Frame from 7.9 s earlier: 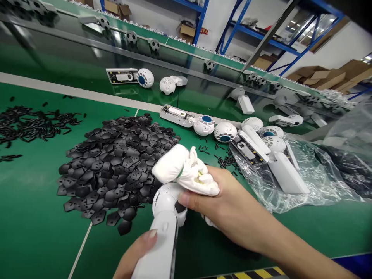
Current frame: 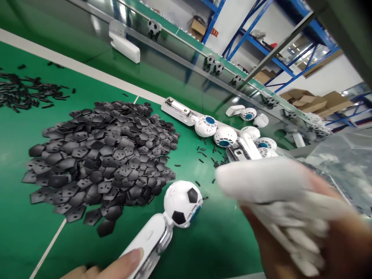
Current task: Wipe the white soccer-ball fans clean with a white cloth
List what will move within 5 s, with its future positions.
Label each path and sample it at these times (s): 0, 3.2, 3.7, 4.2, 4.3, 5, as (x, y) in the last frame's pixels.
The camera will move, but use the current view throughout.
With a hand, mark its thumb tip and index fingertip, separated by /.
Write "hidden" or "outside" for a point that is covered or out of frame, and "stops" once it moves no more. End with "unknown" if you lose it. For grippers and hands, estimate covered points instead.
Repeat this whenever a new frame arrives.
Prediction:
white cloth wrapped on a black-handled mallet: hidden (268, 199) (171, 165) (241, 159) (232, 169) (227, 178)
white soccer-ball handheld fan: hidden hidden hidden (163, 189) (174, 183) (193, 173)

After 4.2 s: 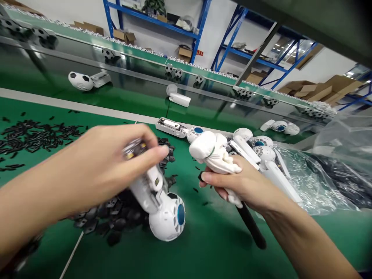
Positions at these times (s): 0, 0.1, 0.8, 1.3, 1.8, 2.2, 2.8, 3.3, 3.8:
white cloth wrapped on a black-handled mallet: (220, 161) (212, 171) (213, 180) (207, 184) (228, 180) (215, 181) (226, 173) (204, 166) (199, 169)
white soccer-ball handheld fan: (154, 195) (166, 191) (180, 179) (183, 184) (178, 174) (175, 165) stops
left hand: (173, 144)/(160, 151) (185, 143)/(171, 151) (208, 130)/(189, 140) (217, 134)/(197, 141) (201, 129)/(187, 135) (196, 123)/(184, 130) (196, 120)/(181, 129) (188, 124)/(172, 127) (186, 123)/(172, 125)
right hand: (198, 180)/(206, 187) (197, 191)/(207, 203) (195, 193)/(201, 195) (184, 196)/(192, 192) (215, 192)/(229, 200) (209, 193)/(220, 196) (208, 188)/(208, 189) (185, 174)/(196, 178) (180, 176)/(189, 182)

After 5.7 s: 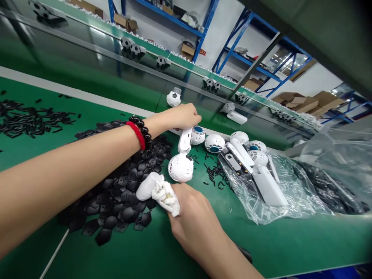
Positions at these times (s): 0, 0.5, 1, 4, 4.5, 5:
white cloth wrapped on a black-handled mallet: (163, 194) (195, 190) (204, 163) (235, 116) (315, 65) (272, 77)
white soccer-ball handheld fan: (184, 151) (184, 147) (180, 160) hidden hidden hidden
left hand: (200, 121)/(192, 128) (198, 126)/(192, 128) (199, 128)/(191, 130) (176, 183)/(163, 169) (228, 114)/(223, 74) (232, 122)/(231, 80)
right hand: (178, 212)/(171, 208) (179, 203)/(193, 211) (188, 179)/(198, 181) (207, 134)/(206, 133) (254, 84)/(248, 89) (230, 95)/(226, 85)

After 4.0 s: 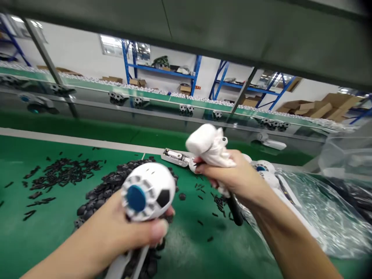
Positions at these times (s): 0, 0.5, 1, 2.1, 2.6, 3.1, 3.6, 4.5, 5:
white cloth wrapped on a black-handled mallet: (214, 153) (242, 126) (225, 131) (207, 122) (275, 103) (176, 177) (189, 183) (196, 236) (195, 229)
white soccer-ball handheld fan: hidden (209, 128) (203, 133) (178, 130) (174, 126) (190, 139) stops
white soccer-ball handheld fan: (183, 160) (183, 160) (183, 160) (183, 160) (183, 160) (206, 157) (201, 162) (182, 181) (172, 184)
left hand: (172, 213)/(167, 202) (206, 154)/(199, 128) (209, 160)/(204, 131) (200, 145)/(185, 127) (180, 137)/(186, 126) (176, 164)/(177, 154) unknown
right hand: (196, 170)/(196, 168) (208, 142)/(212, 140) (200, 147)/(199, 137) (229, 140)/(209, 101) (263, 122)/(287, 70) (188, 191)/(191, 187) (196, 201)/(202, 204) (199, 208)/(195, 209) (198, 201)/(192, 204)

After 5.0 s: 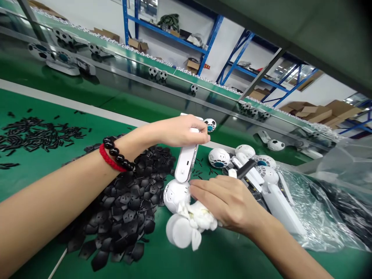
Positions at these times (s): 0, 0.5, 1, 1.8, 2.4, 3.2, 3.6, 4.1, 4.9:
white cloth wrapped on a black-handled mallet: (193, 222) (187, 222) (198, 225) (228, 176) (234, 169) (217, 167) (219, 166) (217, 171) (224, 172)
white soccer-ball handheld fan: (182, 174) (180, 172) (180, 175) (177, 174) (175, 145) (183, 163) stops
left hand: (207, 140)/(200, 146) (206, 140)/(200, 147) (204, 141)/(200, 147) (198, 138)/(193, 144) (192, 107)/(187, 116) (203, 131)/(198, 136) (203, 132)/(198, 137) (201, 131)/(195, 136) (200, 131)/(195, 135)
right hand: (201, 192)/(192, 193) (195, 195)/(190, 192) (204, 201)/(188, 190) (210, 186)/(218, 195) (212, 181)/(220, 181) (197, 174)/(201, 171) (200, 171)/(205, 169) (197, 177)/(199, 173) (207, 190)/(205, 173)

